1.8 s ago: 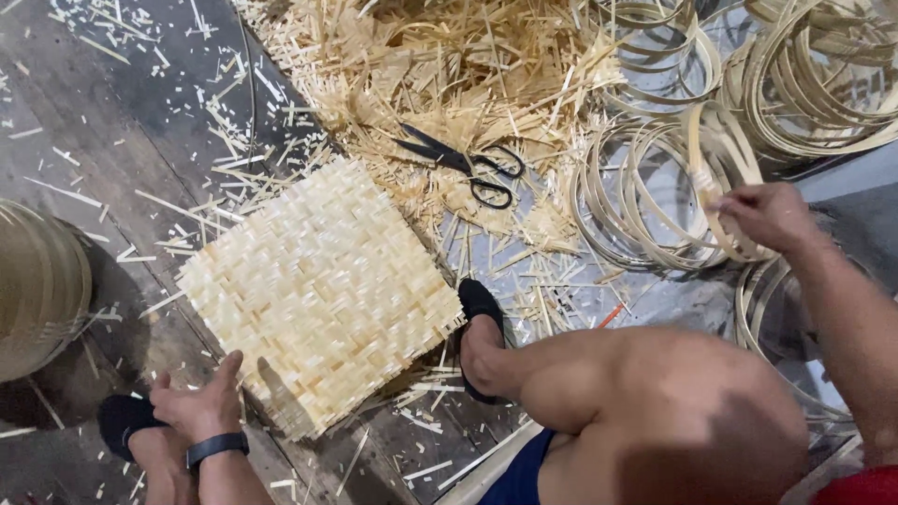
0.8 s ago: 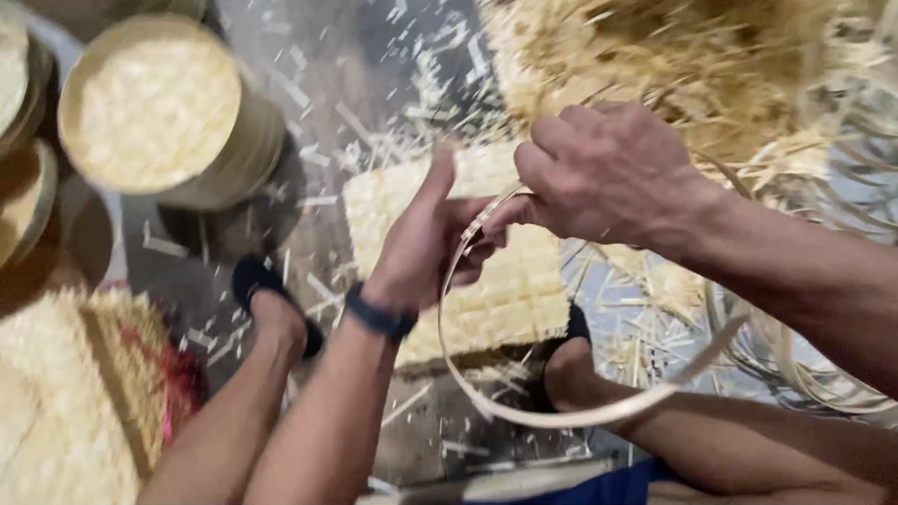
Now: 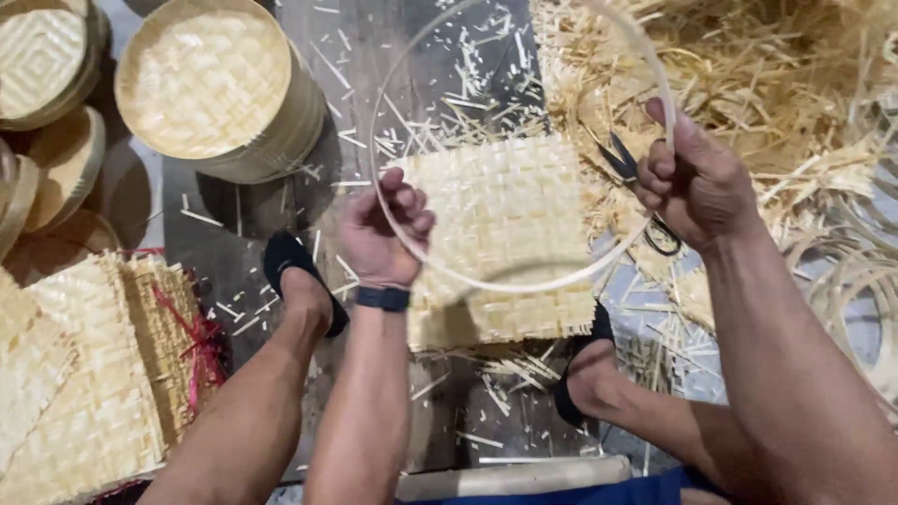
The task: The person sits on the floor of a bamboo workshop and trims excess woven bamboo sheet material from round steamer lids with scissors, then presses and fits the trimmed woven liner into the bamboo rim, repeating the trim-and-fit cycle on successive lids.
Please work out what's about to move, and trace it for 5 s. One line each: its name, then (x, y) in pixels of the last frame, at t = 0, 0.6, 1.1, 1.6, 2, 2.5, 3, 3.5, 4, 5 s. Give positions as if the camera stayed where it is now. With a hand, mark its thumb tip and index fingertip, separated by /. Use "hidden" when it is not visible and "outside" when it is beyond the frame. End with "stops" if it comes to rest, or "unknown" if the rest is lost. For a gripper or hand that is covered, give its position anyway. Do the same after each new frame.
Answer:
bamboo rim hoop: (522, 137) (500, 158) (478, 229) (479, 238) (476, 245) (476, 250) (492, 238) (483, 238) (478, 254) (467, 256)
woven bamboo sheet: (494, 241) (494, 241) (494, 241) (494, 241) (494, 241) (494, 241) (489, 230) (482, 239) (478, 252) (467, 254)
left hand: (370, 180)/(395, 176) (359, 176)/(377, 185) (395, 246)/(386, 233) (395, 251)/(386, 250) (393, 260)/(388, 258) (400, 240)/(380, 227) (465, 157)/(466, 153) (457, 169)/(451, 182) (420, 179)/(413, 192) (365, 232)/(392, 234)
right hand: (690, 118)/(651, 109) (639, 134)/(629, 110) (554, 214)/(556, 188) (554, 221)/(560, 210) (551, 228)/(560, 218) (545, 228)/(552, 213) (461, 311)/(454, 279) (485, 157)/(494, 180) (526, 169)/(527, 185) (554, 218)/(529, 235)

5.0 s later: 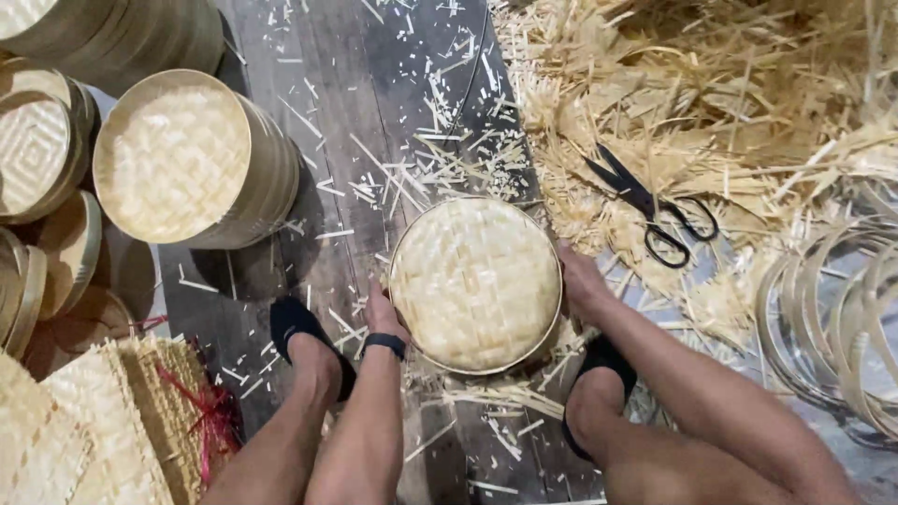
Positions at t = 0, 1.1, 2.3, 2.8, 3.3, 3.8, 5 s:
bamboo rim hoop: (476, 286) (489, 300) (489, 288) (496, 294) (496, 303) stops
woven bamboo sheet: (476, 285) (491, 285) (498, 279) (501, 287) (502, 296) (501, 293) (495, 297)
black scissors: (648, 205) (633, 205) (595, 254) (594, 250) (575, 247) (575, 246) (566, 238)
left hand: (375, 272)/(402, 270) (429, 288)/(417, 297) (535, 316)/(514, 256) (528, 330)/(532, 270) (507, 344)/(527, 302) (549, 332)/(504, 281) (489, 345)/(512, 316)
right hand: (559, 241)/(537, 260) (664, 257)/(678, 237) (617, 273)/(638, 267) (615, 275)/(640, 261) (601, 267)/(625, 256) (597, 261)/(612, 240) (596, 262)/(609, 251)

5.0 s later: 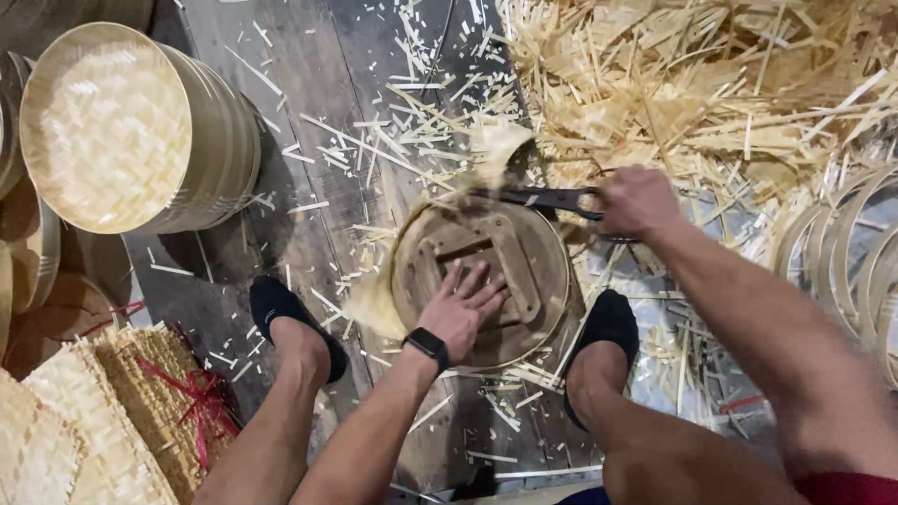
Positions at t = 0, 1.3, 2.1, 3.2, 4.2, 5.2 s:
bamboo rim hoop: (481, 282) (476, 284) (482, 284) (481, 289) (499, 291) (492, 288)
black scissors: (561, 199) (551, 205) (589, 207) (576, 213) (663, 168) (663, 168)
round wooden mold: (481, 282) (476, 284) (483, 285) (482, 290) (498, 293) (492, 290)
left hand: (475, 325)/(501, 292) (553, 281)/(485, 257) (526, 347)/(508, 278) (480, 339)/(504, 316) (510, 201)/(505, 198) (410, 260)/(407, 260)
right hand: (596, 224)/(612, 210) (580, 236)/(606, 199) (630, 209)/(642, 200) (617, 233)/(629, 213) (605, 250)/(604, 244) (576, 284)/(580, 279)

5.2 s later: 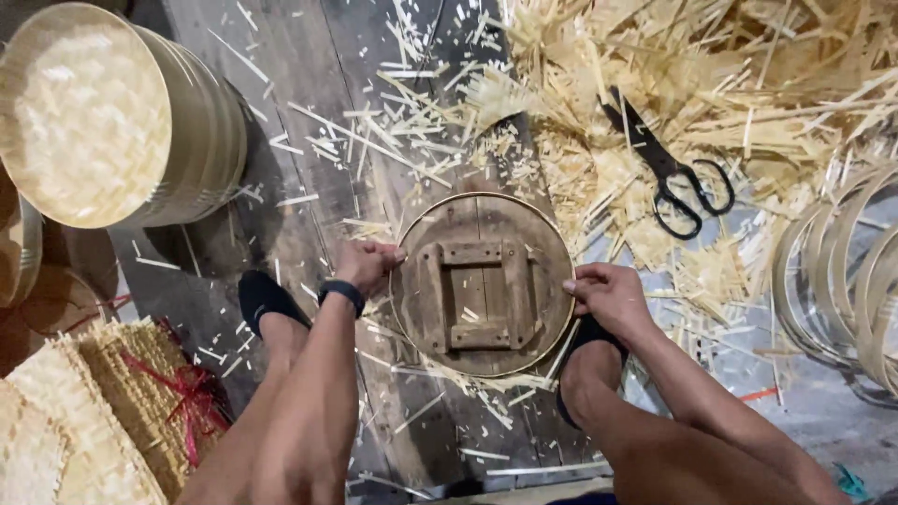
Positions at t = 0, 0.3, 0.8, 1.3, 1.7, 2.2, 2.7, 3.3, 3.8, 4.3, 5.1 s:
bamboo rim hoop: (483, 285) (475, 255) (472, 255) (484, 211) (347, 186) (457, 235) (454, 224) (82, 109) (102, 113) (125, 126) (125, 126)
woven bamboo sheet: hidden hidden hidden (473, 203) (347, 186) (457, 235) (455, 227) (82, 109) (102, 113) (125, 126) (125, 126)
round wooden mold: (483, 286) (475, 257) (471, 259) (508, 247) (561, 263) (446, 243) stops
diamond-pattern woven bamboo sheet: (28, 449) (28, 449) (28, 449) (28, 449) (28, 449) (28, 449) (28, 449) (28, 449) (28, 449) outside (43, 211)
left hand: (401, 254)/(397, 254) (417, 319)/(416, 315) (417, 306)/(407, 304) (448, 294)/(415, 239) (214, 213)/(253, 250) (344, 186)/(342, 203) (494, 343)/(494, 302) (147, 191)/(157, 169) (168, 191)/(171, 164) (67, 407)/(21, 460) (256, 360)/(258, 318)
right hand: (567, 284)/(571, 278) (559, 285)/(563, 281) (557, 270)/(574, 251) (576, 195)/(523, 198) (617, 255)/(570, 248) (586, 292)/(570, 300) (577, 292)/(572, 299) (579, 287)/(576, 297) (585, 285)/(584, 295) (598, 276)/(600, 288) (620, 232)/(594, 241)

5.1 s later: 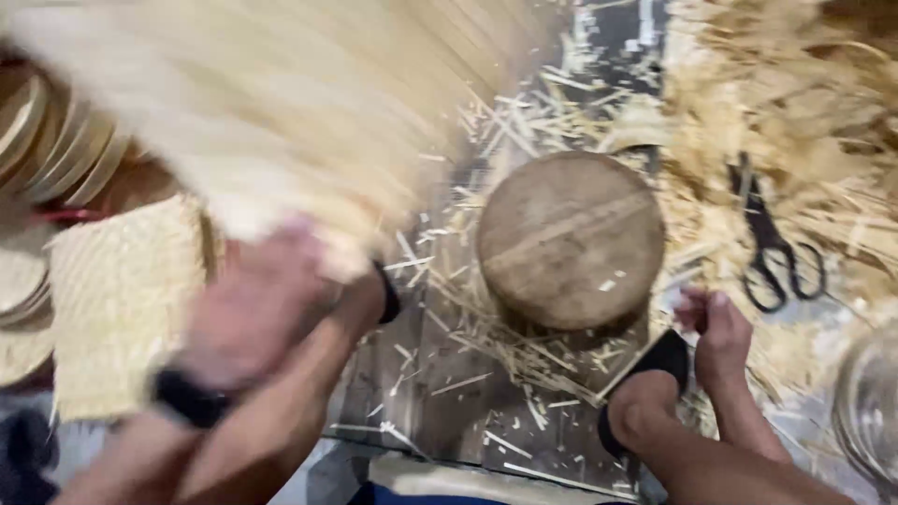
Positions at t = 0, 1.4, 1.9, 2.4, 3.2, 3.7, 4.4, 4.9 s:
diamond-pattern woven bamboo sheet: (288, 98) (580, 259) (601, 256) (589, 257) (560, 253) (592, 246) stops
bamboo rim hoop: hidden hidden hidden hidden outside outside (676, 236) (608, 248)
left hand: (379, 294)/(392, 258) (495, 262)/(473, 270) (519, 264)/(521, 274) (504, 261)/(490, 251) (494, 259)/(468, 242) (514, 232)/(472, 202) (504, 203)/(523, 222) (487, 215)/(498, 218)
right hand: (721, 294)/(686, 296) (872, 247)/(839, 262) (591, 299)/(594, 262) (594, 299)/(596, 263) outside outside outside/(818, 214) (734, 237)/(735, 224)

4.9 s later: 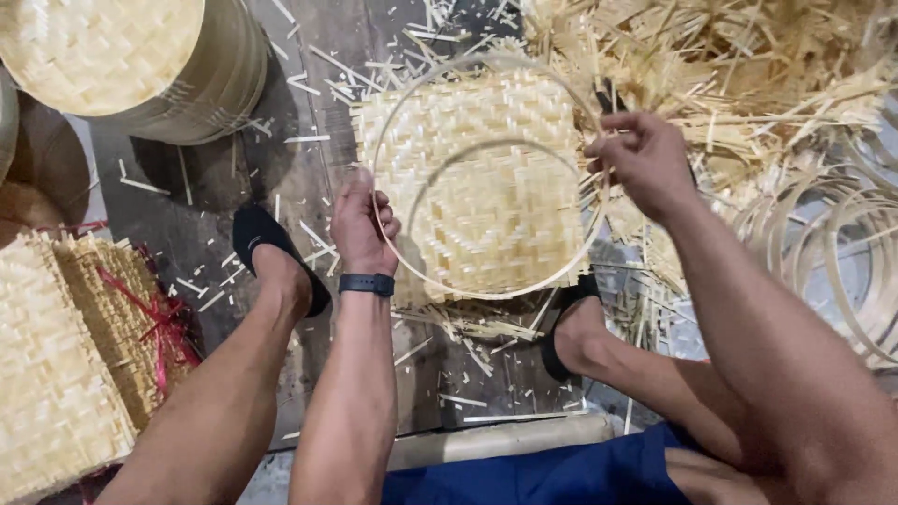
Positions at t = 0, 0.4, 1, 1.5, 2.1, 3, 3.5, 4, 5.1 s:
diamond-pattern woven bamboo sheet: (474, 185) (474, 185) (474, 185) (474, 185) (492, 156) (493, 179) (487, 190) (489, 190) (465, 195)
bamboo rim hoop: (490, 175) (480, 170) (482, 183) (484, 178) (498, 173) (492, 184) (486, 193) (488, 193) (465, 198)
left hand: (360, 169)/(373, 170) (387, 197)/(379, 185) (391, 207)/(382, 191) (393, 205)/(386, 196) (469, 86)/(466, 79) (472, 82)/(460, 104) (481, 83)/(454, 121) (478, 87)/(454, 119) (372, 138)/(375, 153)
right hand: (600, 136)/(600, 123) (566, 156)/(575, 132) (567, 159)/(578, 149) (573, 150)/(582, 145) (456, 275)/(458, 217) (490, 87)/(491, 99) (544, 96)/(550, 131) (527, 81)/(531, 104) (464, 74)/(470, 50)

